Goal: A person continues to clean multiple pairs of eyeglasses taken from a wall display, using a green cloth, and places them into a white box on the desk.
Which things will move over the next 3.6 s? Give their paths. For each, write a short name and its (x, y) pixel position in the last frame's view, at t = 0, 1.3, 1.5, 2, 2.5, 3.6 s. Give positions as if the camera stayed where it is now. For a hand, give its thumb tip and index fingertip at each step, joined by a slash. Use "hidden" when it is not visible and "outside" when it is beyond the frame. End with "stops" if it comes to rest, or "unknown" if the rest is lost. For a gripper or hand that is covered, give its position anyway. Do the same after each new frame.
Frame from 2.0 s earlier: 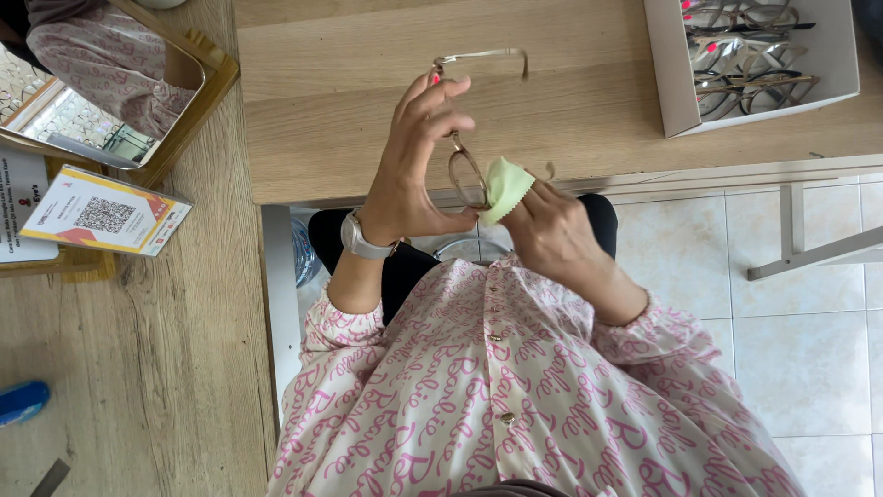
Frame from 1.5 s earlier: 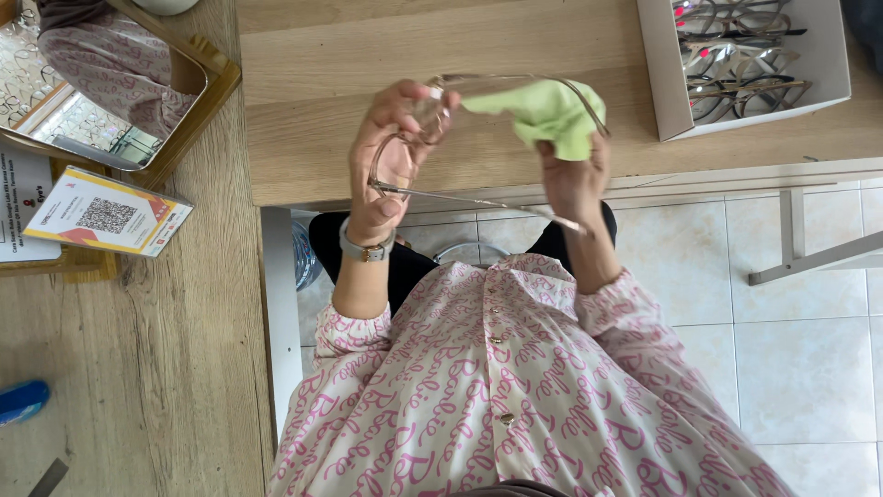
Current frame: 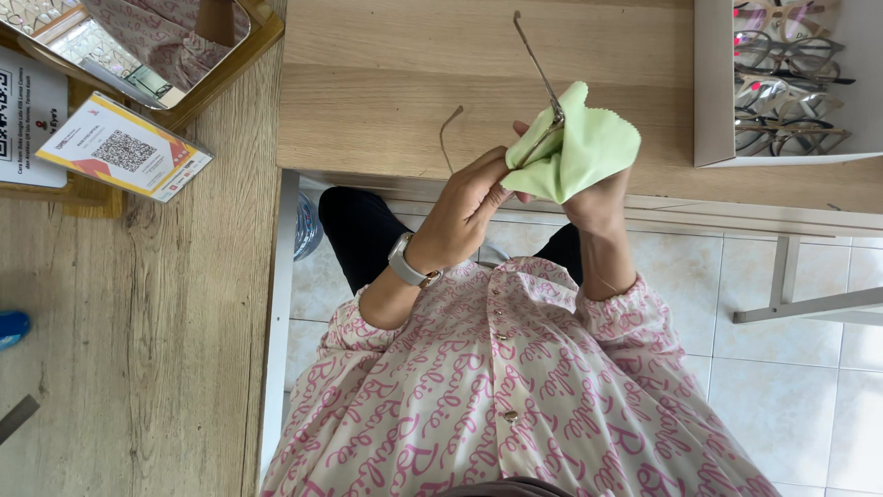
green cleaning cloth: (577, 146) (550, 176) (551, 170) (551, 171) (534, 173) (567, 161)
thin gold wire-frame glasses: (531, 145) (489, 142) (497, 138) (498, 146) (495, 143) (523, 156)
left hand: (513, 185)/(524, 203) (498, 176)/(533, 156) (506, 174)/(539, 151) (510, 182)/(539, 160) (496, 179)/(527, 186) (514, 201)/(525, 214)
right hand: (559, 147)/(596, 130) (528, 183)/(539, 159) (500, 194)/(524, 158) (539, 178)/(556, 166) (522, 182)/(536, 158) (571, 159)/(528, 163)

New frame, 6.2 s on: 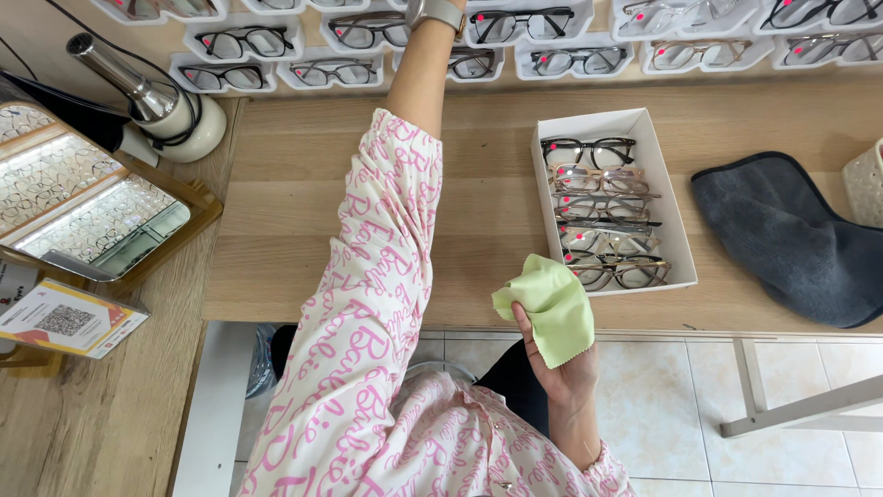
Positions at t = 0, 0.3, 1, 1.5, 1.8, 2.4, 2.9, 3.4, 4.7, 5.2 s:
green cleaning cloth: (552, 306) (560, 298) (416, 295) (426, 278) (426, 283) (424, 286) (432, 287) (431, 289) (440, 276) (410, 299)
black-framed glasses: hidden (437, 45) (360, 313) (387, 300) (389, 299) (392, 303) (391, 289) (393, 295) (364, 320) (384, 327)
right hand: (580, 310)/(559, 286) (589, 301)/(571, 273) (402, 306)/(403, 297) (412, 297)/(420, 283) (411, 299)/(419, 287) (408, 304)/(417, 292) (418, 306)/(431, 294) (419, 304)/(427, 296) (446, 290)/(434, 287) (407, 302)/(391, 288)

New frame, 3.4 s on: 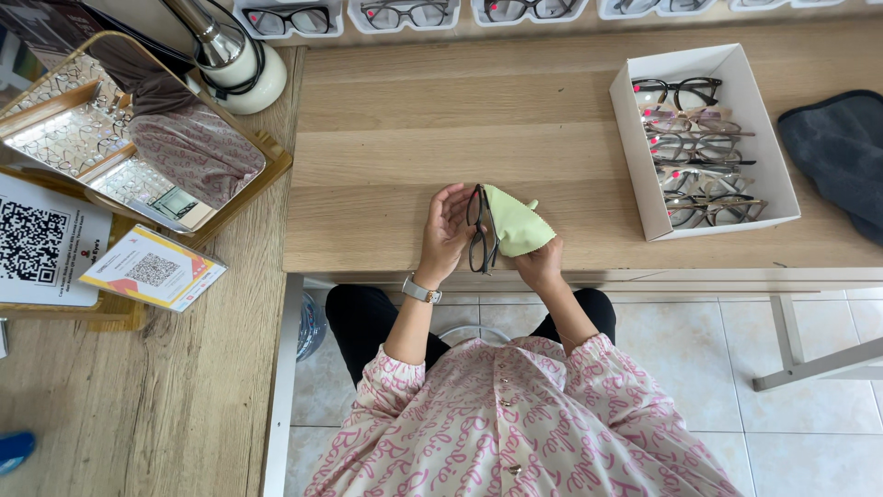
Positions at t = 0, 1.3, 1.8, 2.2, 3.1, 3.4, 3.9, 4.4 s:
green cleaning cloth: (516, 224) (537, 204) (519, 222) (513, 259) (478, 215) (503, 210) (502, 222) (531, 225)
black-framed glasses: (480, 229) (467, 247) (498, 247) (462, 226) (433, 234) (448, 239) (471, 227) (480, 253)
left hand: (490, 234)/(461, 190) (478, 252)/(429, 200) (505, 253)/(472, 216) (459, 228)/(402, 201) (443, 231)/(452, 227) (464, 237)/(464, 241) (477, 249)/(476, 256) (475, 269)/(485, 269)
right hand: (504, 239)/(512, 231) (542, 218)/(531, 216) (517, 224)/(499, 212) (506, 278)/(503, 272) (490, 221)/(483, 202) (518, 220)/(502, 206) (541, 229)/(553, 199) (487, 255)/(517, 219)

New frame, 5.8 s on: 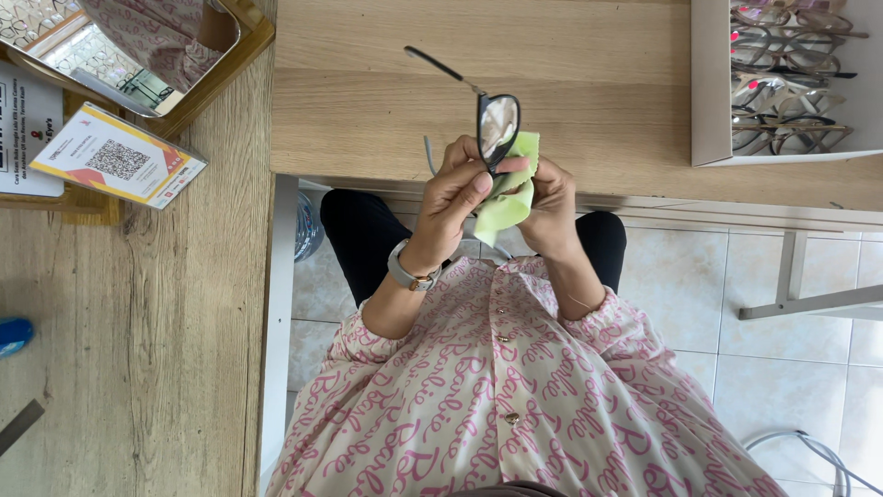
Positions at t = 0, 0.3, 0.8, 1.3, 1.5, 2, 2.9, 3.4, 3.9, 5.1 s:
green cleaning cloth: (509, 191) (514, 166) (518, 165) (532, 172) (546, 138) (547, 159) (516, 183) (566, 138) (492, 154) (627, 139)
black-framed glasses: (493, 155) (476, 156) (484, 159) (457, 153) (490, 165) (500, 182) (505, 186) (484, 210) (504, 229) (620, 184)
left hand: (483, 182)/(516, 172) (482, 183)/(512, 161) (487, 187)/(517, 166) (448, 180)/(483, 191) (472, 185)/(499, 199) (493, 198)/(504, 213) (498, 208)/(499, 202) (489, 213)/(474, 213) (510, 240)/(518, 234) (596, 196)/(599, 202)
right hand: (499, 195)/(510, 183) (501, 186)/(517, 162) (491, 201)/(513, 176) (533, 177)/(542, 170) (526, 172)/(554, 147) (568, 154)/(569, 161) (541, 199)/(514, 192) (594, 123)/(561, 143) (499, 150)/(477, 164) (671, 154)/(633, 114)

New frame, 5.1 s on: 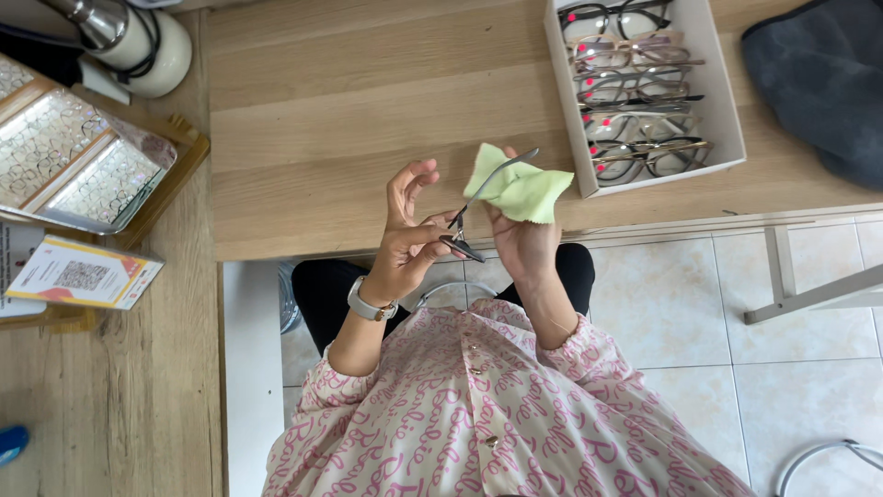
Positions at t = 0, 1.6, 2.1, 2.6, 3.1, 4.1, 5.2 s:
green cleaning cloth: (519, 185) (603, 208) (551, 181) (424, 202) (408, 184) (396, 177) (378, 243)
black-framed glasses: (461, 240) (649, 71) stops
rose-gold translucent glasses: hidden hidden (400, 147) (367, 234) (389, 235) (379, 248) (362, 230)
right hand: (559, 193)/(520, 163) (597, 212)/(594, 197) (548, 201)/(549, 161) (433, 202)/(425, 211) (425, 195)/(416, 198) (418, 200)/(396, 188) (380, 257)/(388, 237)

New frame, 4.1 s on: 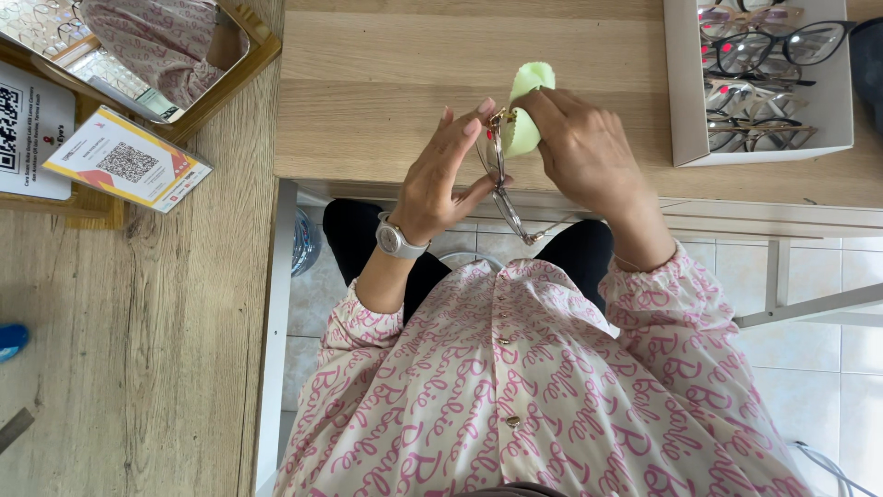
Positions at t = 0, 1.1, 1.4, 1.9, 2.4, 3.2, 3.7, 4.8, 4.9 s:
green cleaning cloth: (527, 108) (485, 178) (508, 232) (583, 136) (540, 95) (512, 169) (507, 181) (501, 185) (499, 188)
rose-gold translucent glasses: (499, 179) (480, 159) (464, 171) (388, 155) (436, 197) (474, 159) (467, 170) (457, 155) (452, 156)
left hand: (511, 179)/(475, 133) (480, 168)/(483, 122) (477, 170)/(463, 124) (388, 158)/(410, 139) (452, 201)/(460, 209) (481, 205)/(476, 199) (469, 210)/(471, 225) (467, 180)/(493, 167) (468, 179)/(491, 164)
right hand: (544, 136)/(525, 119) (488, 192)/(495, 173) (530, 222)/(524, 221) (578, 161)/(568, 134) (560, 100)/(543, 81) (485, 160)/(525, 99) (479, 196)/(512, 130) (491, 180)/(503, 140) (494, 180)/(505, 141)

